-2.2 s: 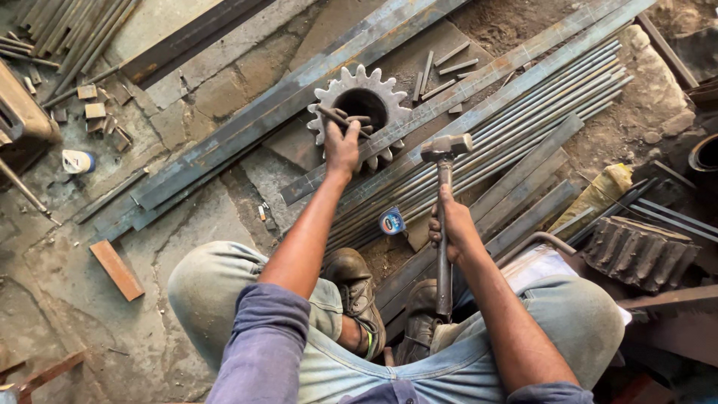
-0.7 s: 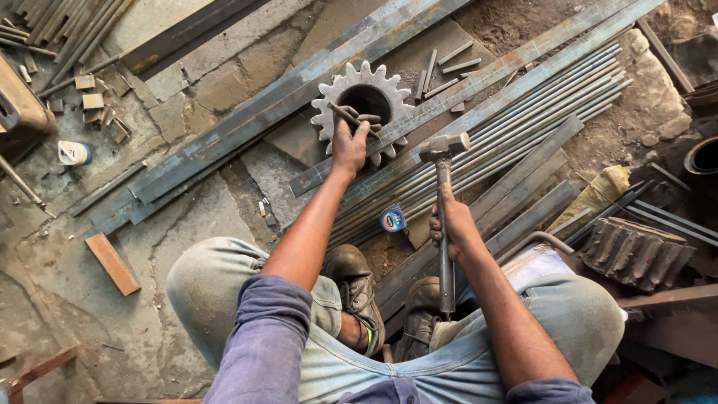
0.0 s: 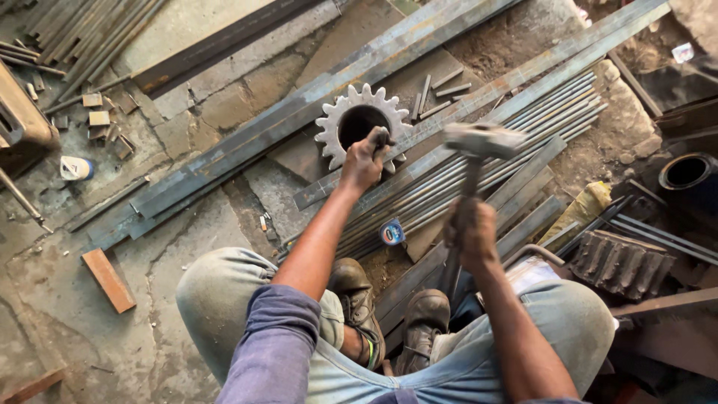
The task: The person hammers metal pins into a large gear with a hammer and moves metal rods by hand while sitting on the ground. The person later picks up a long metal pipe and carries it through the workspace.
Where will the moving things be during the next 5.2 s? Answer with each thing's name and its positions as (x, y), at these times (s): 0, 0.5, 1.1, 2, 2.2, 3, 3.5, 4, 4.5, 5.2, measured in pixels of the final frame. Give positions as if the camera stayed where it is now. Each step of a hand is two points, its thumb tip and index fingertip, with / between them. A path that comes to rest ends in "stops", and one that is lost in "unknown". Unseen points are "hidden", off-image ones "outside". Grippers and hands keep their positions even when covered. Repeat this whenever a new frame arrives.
steel sledge hammer: (466, 202) (445, 180) (455, 235) (448, 236) (449, 238) (449, 232) (452, 231) (463, 210) (474, 219) (471, 220)
short metal punch: (378, 144) (387, 147) (331, 180) (310, 146) (312, 140) (358, 130) (358, 131) (383, 137) (380, 136) (377, 136)
long flat steel bar with chalk marks: (471, 104) (471, 104) (463, 119) (452, 114) stops
left hand: (386, 146)/(385, 136) (392, 152)/(392, 142) (342, 198)/(328, 168) (328, 167)/(302, 153) (326, 143)/(316, 133) (372, 130)/(362, 124) (370, 131)/(361, 125) (391, 140)/(379, 115) (388, 142)/(369, 114) (387, 140)/(374, 116)
right hand: (471, 197)/(455, 210) (453, 182)/(459, 184) (445, 211)/(451, 223) (434, 214)/(442, 224) (437, 215)/(448, 230) (436, 215)/(445, 228) (437, 216)/(446, 227) (451, 209)/(450, 224) (474, 224)/(457, 231) (472, 223)/(455, 230)

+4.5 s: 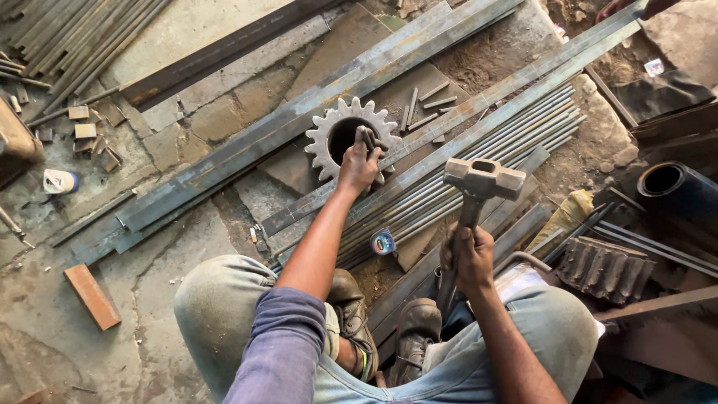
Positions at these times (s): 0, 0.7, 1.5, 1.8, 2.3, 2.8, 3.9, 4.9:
steel sledge hammer: (467, 224) (463, 225) (643, 205) (443, 202) (442, 229) (435, 231) (432, 233) (432, 225)
short metal punch: (369, 143) (366, 142) (384, 158) (369, 165) (318, 194) (297, 198) (339, 147) (340, 150)
long flat steel bar with chalk marks: (451, 119) (451, 119) (451, 119) (451, 119) (432, 135) (407, 148) (421, 134) (421, 134)
left hand: (378, 148)/(357, 121) (376, 146)/(363, 122) (389, 162)/(391, 149) (375, 155)/(373, 138) (313, 207)/(312, 188) (293, 218)/(287, 199) (352, 150)/(341, 142) (354, 151)/(343, 144)
right hand: (467, 230)/(450, 237) (464, 228)/(448, 236) (579, 211)/(562, 209) (435, 185)/(438, 204) (444, 200)/(437, 222) (421, 211)/(430, 228) (417, 217)/(428, 235) (421, 215)/(422, 234)

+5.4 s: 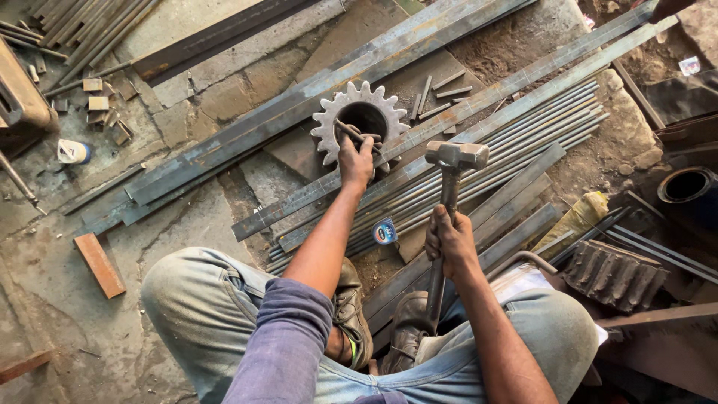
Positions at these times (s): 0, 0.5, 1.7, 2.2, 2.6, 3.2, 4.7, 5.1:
steel sledge hammer: (447, 219) (601, 222) (448, 221) (446, 223) (447, 223) (447, 224) (484, 186) (455, 226)
short metal punch: (357, 135) (387, 141) (322, 185) (331, 137) (353, 139) (353, 137) (389, 161) (362, 149)
long flat steel bar with chalk marks: (444, 119) (444, 119) (431, 129) (424, 133) (424, 133) (424, 133) (424, 133) (417, 140)
left hand: (370, 137)/(360, 130) (393, 151)/(394, 135) (315, 196)/(315, 181) (344, 141)/(339, 134) (365, 140)/(354, 135) (365, 138)/(354, 131) (391, 165)/(398, 156) (365, 166)/(351, 152)
right hand: (440, 205)/(435, 225) (562, 222)/(524, 222) (431, 208)/(442, 223) (428, 209)/(441, 225) (430, 208)/(442, 223) (429, 208)/(440, 222) (457, 203)/(462, 207) (432, 214)/(447, 225)

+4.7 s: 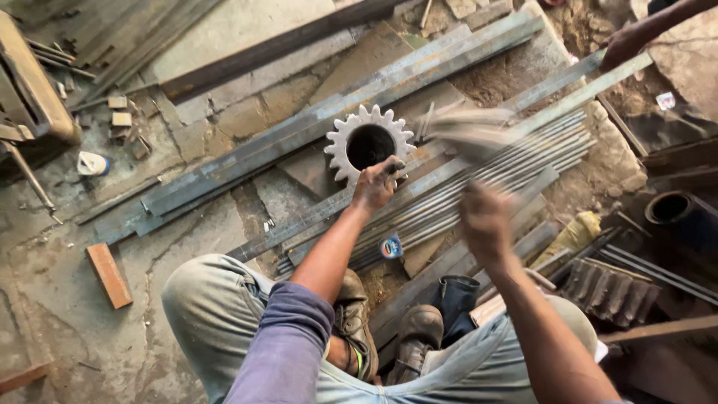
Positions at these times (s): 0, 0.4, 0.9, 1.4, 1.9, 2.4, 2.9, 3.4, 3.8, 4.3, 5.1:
steel sledge hammer: (480, 185) (453, 229) (436, 239) (432, 238) (431, 235) (433, 236) (432, 237) (439, 229) (608, 191) (464, 217) (444, 234)
short metal punch: (392, 169) (366, 158) (331, 190) (323, 148) (361, 151) (362, 148) (363, 149) (374, 147) (392, 158) (365, 148) (337, 191)
long flat steel bar with chalk marks: (421, 157) (417, 152) (410, 151) (410, 154) (410, 154) (410, 154) (410, 154) (410, 154) (410, 154) (410, 154) (405, 159)
left hand: (394, 173)/(400, 164) (369, 174)/(356, 161) (324, 205)/(321, 193) (337, 148)/(331, 146) (371, 147)/(363, 146) (372, 147)/(364, 144) (373, 147)/(365, 142) (387, 149)/(380, 145) (400, 163)/(399, 155) (379, 164)/(364, 150) (330, 206)/(326, 186)
right hand: (456, 201)/(461, 205) (432, 217)/(446, 228) (417, 226)/(426, 233) (414, 226)/(423, 234) (414, 224)/(424, 232) (415, 223)/(424, 232) (414, 224)/(424, 233) (429, 214)/(433, 228) (569, 218)/(547, 217) (465, 193)/(458, 217) (441, 207)/(436, 232)

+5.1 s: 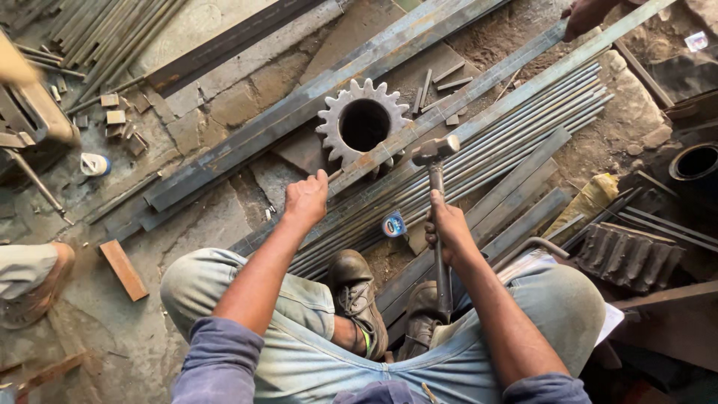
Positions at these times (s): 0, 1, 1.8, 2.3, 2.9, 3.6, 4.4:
steel sledge hammer: (440, 219) (445, 185) (449, 182) (480, 194) (642, 196) (477, 198) (510, 210)
short metal punch: (329, 180) (355, 133) (376, 124) (368, 124) (391, 134) (356, 142) (340, 222)
long flat steel bar with chalk marks: (398, 141) (403, 138) (403, 138) (403, 138) (403, 138) (400, 144) (411, 165)
left hand: (323, 195)/(318, 175) (365, 135)/(354, 127) (385, 136)/(374, 116) (381, 134)/(368, 114) (396, 144)/(396, 131) (367, 161)/(350, 144) (345, 230)/(338, 217)
right hand: (435, 191)/(432, 217) (436, 189)/(430, 216) (453, 184)/(444, 209) (491, 188)/(466, 207) (574, 203)/(534, 201) (455, 188)/(463, 197) (417, 160)/(403, 159)

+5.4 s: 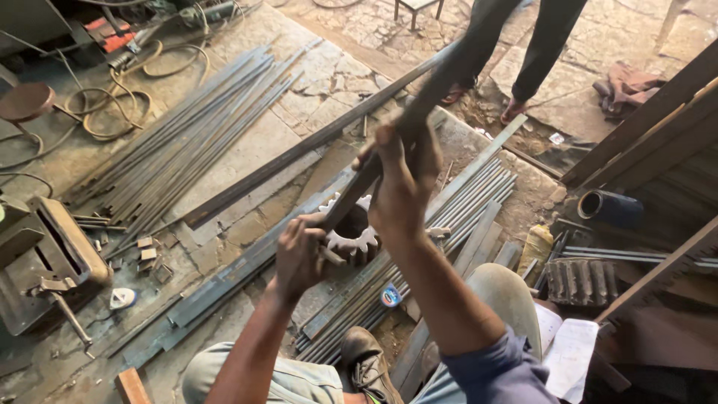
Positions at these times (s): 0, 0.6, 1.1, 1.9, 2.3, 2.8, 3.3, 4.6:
steel sledge hammer: (439, 238) (439, 238) (439, 238) (413, 287) (400, 285) (386, 281) (384, 282) (379, 276)
short metal punch: (323, 251) (235, 306) (266, 298) (282, 295) (282, 297) (278, 292) (302, 238) (315, 234)
long flat steel bar with chalk marks: (398, 135) (324, 223) (362, 251) (343, 255) (348, 248) (348, 241) (357, 234) (357, 234)
left hand: (344, 249)/(320, 235) (246, 277)/(227, 289) (260, 300)/(267, 276) (277, 295)/(276, 287) (278, 299)/(275, 289) (279, 295)/(273, 286) (310, 237)/(304, 236) (325, 235)/(319, 231)
right hand: (383, 131)/(390, 128) (331, 232)/(320, 212) (358, 264)/(344, 247) (422, 280)/(441, 271) (406, 292)/(411, 291) (391, 287)/(393, 290) (389, 290)/(392, 294) (384, 289)/(389, 293)

